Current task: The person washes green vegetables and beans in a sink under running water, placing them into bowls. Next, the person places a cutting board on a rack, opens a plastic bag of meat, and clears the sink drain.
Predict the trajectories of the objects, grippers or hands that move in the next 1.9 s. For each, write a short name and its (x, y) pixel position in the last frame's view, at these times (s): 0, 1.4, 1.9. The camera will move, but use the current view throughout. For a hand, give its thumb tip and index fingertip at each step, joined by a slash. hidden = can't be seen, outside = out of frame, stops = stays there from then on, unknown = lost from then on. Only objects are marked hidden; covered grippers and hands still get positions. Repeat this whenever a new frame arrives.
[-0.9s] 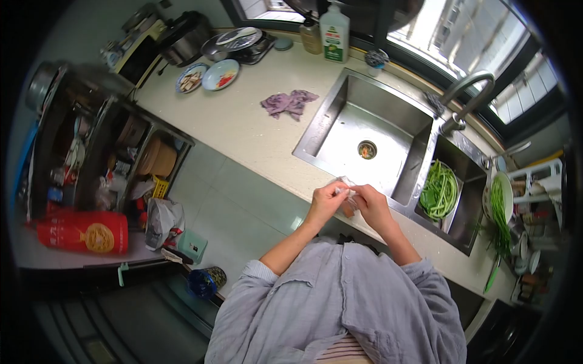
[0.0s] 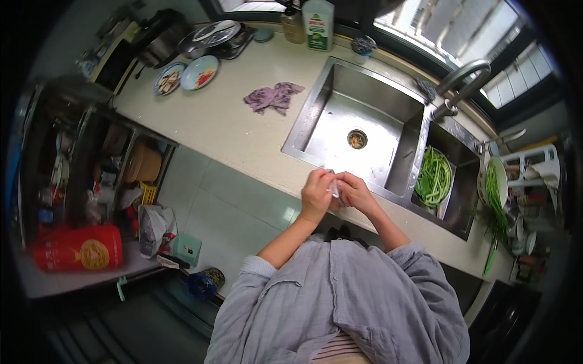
small plastic bag of meat: (335, 194) (226, 106) (226, 106)
left hand: (330, 184)/(332, 176) (277, 154)/(273, 147) (282, 164)/(281, 160)
right hand: (337, 182)/(332, 181) (367, 143)/(366, 142) (388, 152)/(389, 153)

